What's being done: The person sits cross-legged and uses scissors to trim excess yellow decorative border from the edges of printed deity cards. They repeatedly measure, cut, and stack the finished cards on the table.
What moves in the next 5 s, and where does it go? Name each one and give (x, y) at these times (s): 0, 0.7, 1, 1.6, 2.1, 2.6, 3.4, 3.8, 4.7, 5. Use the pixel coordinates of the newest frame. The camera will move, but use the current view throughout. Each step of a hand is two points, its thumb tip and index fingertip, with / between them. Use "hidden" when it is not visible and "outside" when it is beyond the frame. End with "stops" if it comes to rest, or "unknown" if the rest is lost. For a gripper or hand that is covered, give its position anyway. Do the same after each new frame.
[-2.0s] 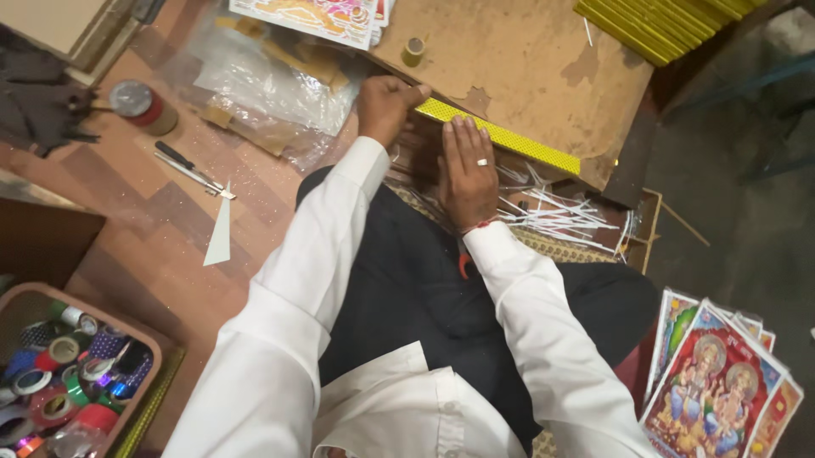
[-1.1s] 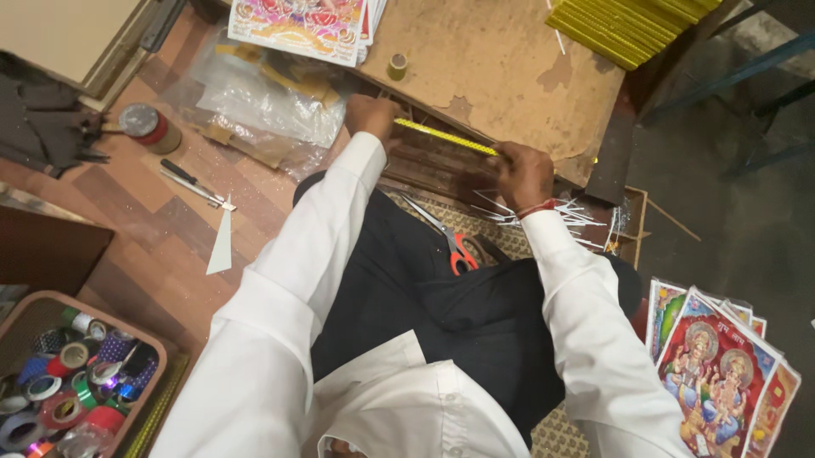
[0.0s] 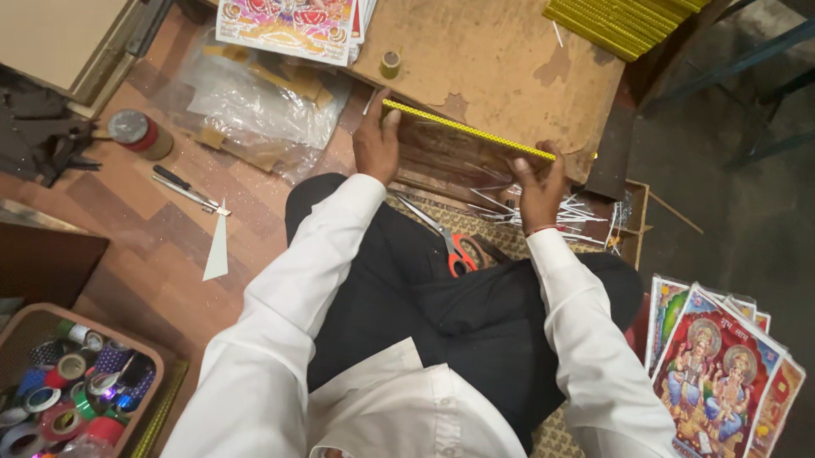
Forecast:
yellow-bordered deity card: (465, 148) (478, 135) (476, 120) (481, 106) (488, 105) (490, 103) (515, 121) (498, 117) stops
yellow tape roll: (390, 64) (390, 64) (390, 64) (390, 64) (390, 64) (390, 64) (390, 64) (390, 64) (411, 68) (452, 134)
left hand: (399, 108)/(387, 86) (424, 55)/(420, 41) (421, 143)/(412, 138) (423, 138)/(422, 135) (428, 137)/(425, 134) (422, 117)/(419, 125) (446, 141)/(449, 146) (436, 140)/(434, 145) (409, 78)/(405, 65) (450, 144)/(447, 138)
right hand: (518, 158)/(543, 143) (547, 172)/(532, 169) (539, 155)/(526, 154) (485, 169)/(478, 168) (473, 171)/(468, 171) (476, 181)/(475, 177) (489, 175)/(481, 176) (488, 176)/(483, 183) (473, 175)/(464, 171) (469, 182)/(462, 180)

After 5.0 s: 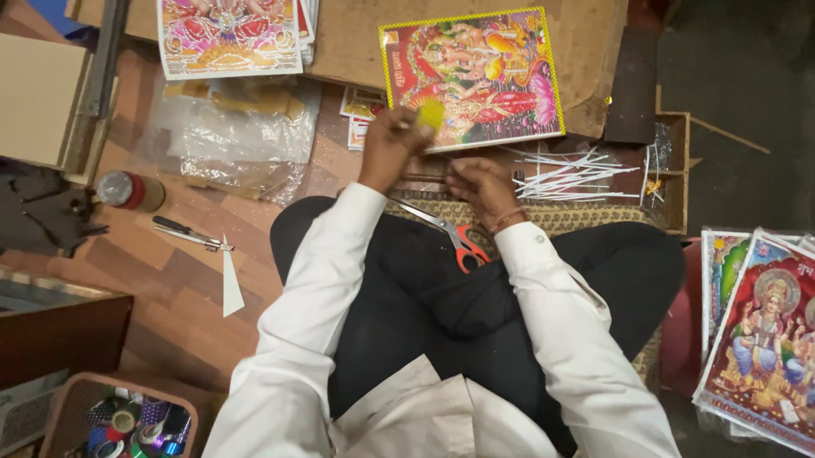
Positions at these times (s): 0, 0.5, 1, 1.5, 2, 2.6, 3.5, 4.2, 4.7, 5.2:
yellow tape roll: (429, 114) (456, 160) (457, 176) (381, 178) (387, 171) (387, 168) (391, 172) (390, 169) (389, 168) (398, 166)
left hand: (429, 126)/(425, 120) (452, 172)/(450, 166) (463, 183)/(449, 187) (409, 180)/(380, 187) (410, 166)/(393, 162) (408, 164)/(394, 164) (409, 166)/(399, 162) (406, 162)/(398, 167) (404, 158)/(396, 159) (411, 160)/(406, 166)
right hand: (462, 160)/(455, 159) (473, 159)/(469, 151) (470, 168)/(472, 168) (559, 148)/(563, 154) (573, 140)/(574, 147) (573, 139)/(573, 146) (579, 134)/(584, 126) (574, 132)/(575, 125) (574, 133)/(576, 125) (561, 130)/(574, 123)

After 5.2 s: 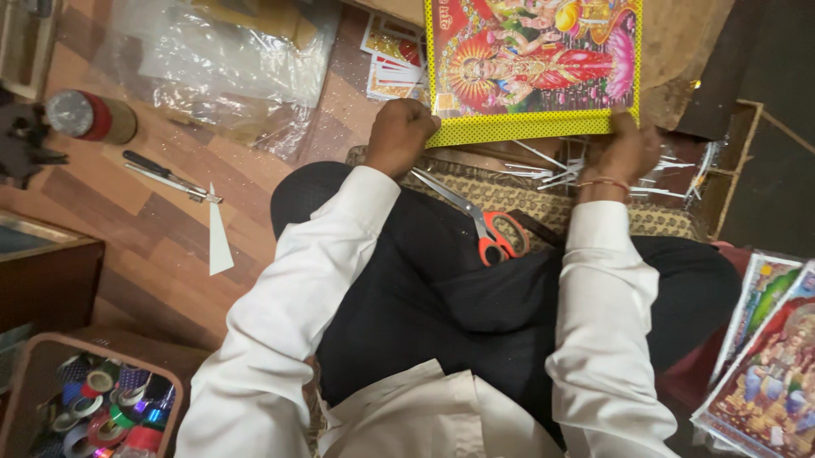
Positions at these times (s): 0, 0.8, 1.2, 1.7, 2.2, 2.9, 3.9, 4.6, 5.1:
yellow-bordered deity card: (535, 46) (566, 28) (566, 28) (566, 28) (566, 28) (568, 24) (494, 122) (505, 131) (502, 121)
yellow tape roll: (420, 127) (453, 112) (452, 105) (450, 106) (454, 107) outside stops
orange-handled scissors: (475, 215) (476, 214) (484, 228) (464, 187) (467, 180) (476, 217) stops
left hand: (437, 123)/(429, 127) (473, 103)/(472, 101) (465, 95)/(461, 101) (462, 93)/(458, 94) (459, 91)/(459, 97) outside (427, 97)/(407, 64) (506, 124)/(501, 97) (484, 89)/(481, 85)
right hand: (615, 109)/(632, 103) (490, 231)/(492, 218) (472, 243)/(482, 220) (466, 203)/(452, 197) (454, 207)/(457, 182) (565, 105)/(541, 102) (562, 120)/(545, 99) (531, 126)/(515, 99) (570, 126)/(585, 108)

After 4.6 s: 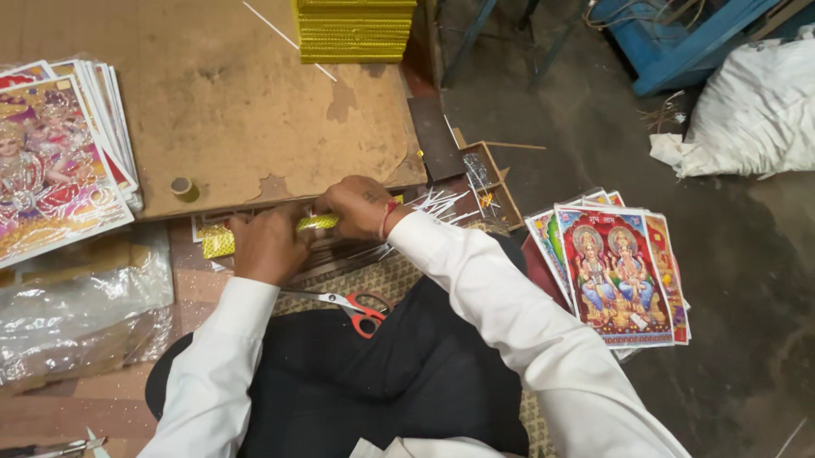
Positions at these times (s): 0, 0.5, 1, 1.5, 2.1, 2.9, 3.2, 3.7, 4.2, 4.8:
yellow-bordered deity card: (312, 235) (314, 231) (322, 219) (323, 219) (298, 220) (289, 218) (287, 224) (307, 220) (318, 220) (321, 230)
left hand: (316, 231)/(304, 217) (295, 219)/(293, 218) (306, 204)/(291, 207) (306, 200)/(290, 199) (303, 190)/(289, 187) (217, 216)/(216, 225) (220, 220)/(220, 227) (227, 228)/(219, 227) (224, 231)/(218, 222) (325, 236)/(334, 200)
right hand: (336, 224)/(316, 214) (364, 210)/(369, 195) (369, 185)/(372, 189) (366, 172)/(370, 176) (319, 240)/(306, 210) (321, 227)/(306, 206) (300, 249)/(286, 221) (267, 249)/(249, 240) (269, 235)/(261, 230) (401, 177)/(401, 183)

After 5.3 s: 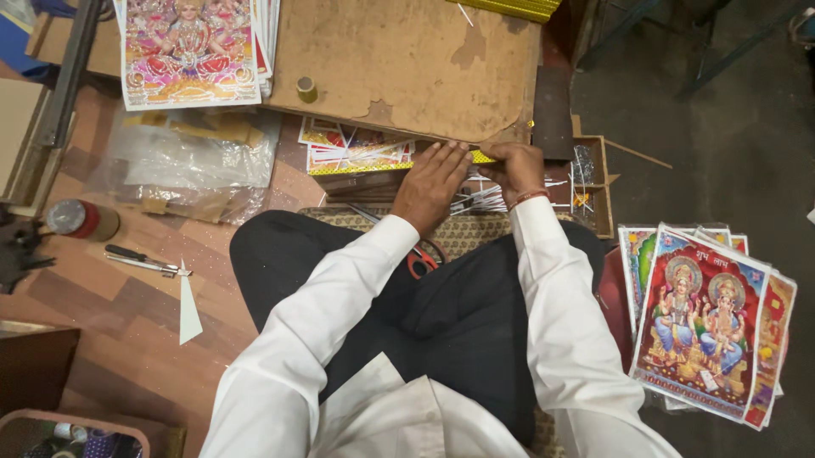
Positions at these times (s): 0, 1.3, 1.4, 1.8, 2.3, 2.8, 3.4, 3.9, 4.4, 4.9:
yellow-bordered deity card: (401, 176) (397, 172) (387, 176) (385, 171) (384, 164) (401, 194) (416, 188) (424, 225) (421, 232) (431, 241)
left hand: (456, 178)/(467, 153) (342, 157)/(342, 147) (319, 160)/(314, 153) (322, 159)/(291, 144) (310, 145)/(310, 133) (348, 119)/(348, 109) (267, 62)/(270, 58) (319, 112)/(326, 136) (319, 147)/(330, 154) (328, 175)/(333, 179)
right hand: (491, 145)/(487, 143) (463, 139)/(463, 136) (464, 138)/(465, 135) (473, 140)/(475, 134) (470, 132)/(470, 131) (441, 189)/(438, 179) (563, 200)/(528, 190) (539, 208)/(512, 206) (515, 222)/(515, 214) (531, 218)/(519, 205)

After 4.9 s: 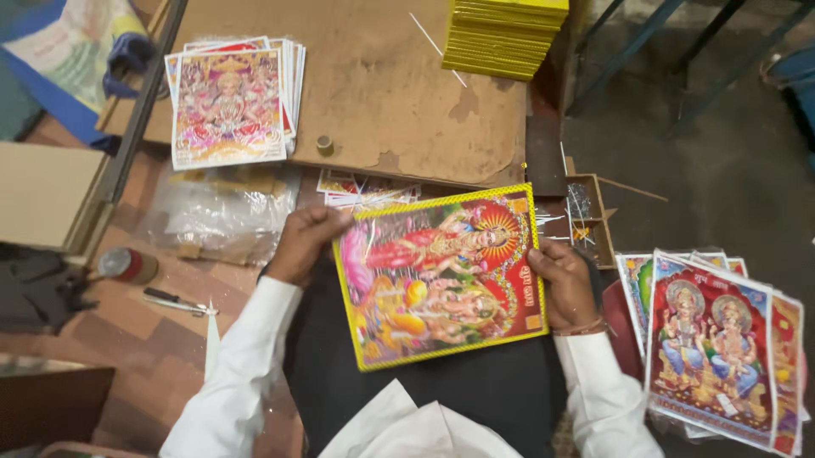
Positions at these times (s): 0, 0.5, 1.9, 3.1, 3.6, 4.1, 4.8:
yellow-bordered deity card: (441, 276) (461, 59) hidden hidden hidden outside outside
plain brown cardboard sheet: (41, 195) (41, 195) (41, 195) (47, 209) (17, 196) (108, 156) (468, 116)
left hand: (345, 219)/(349, 223) (367, 82)/(378, 82) (317, 215)/(309, 211) (100, 200)/(96, 195) (21, 202)/(15, 203) (47, 54)/(41, 49) (365, 108)/(343, 94)
right hand: (532, 251)/(520, 240) (534, 166)/(539, 161) (479, 199)/(480, 194) (499, 224)/(506, 218) (475, 223)/(483, 216) (402, 226)/(399, 212) (492, 168)/(496, 148)

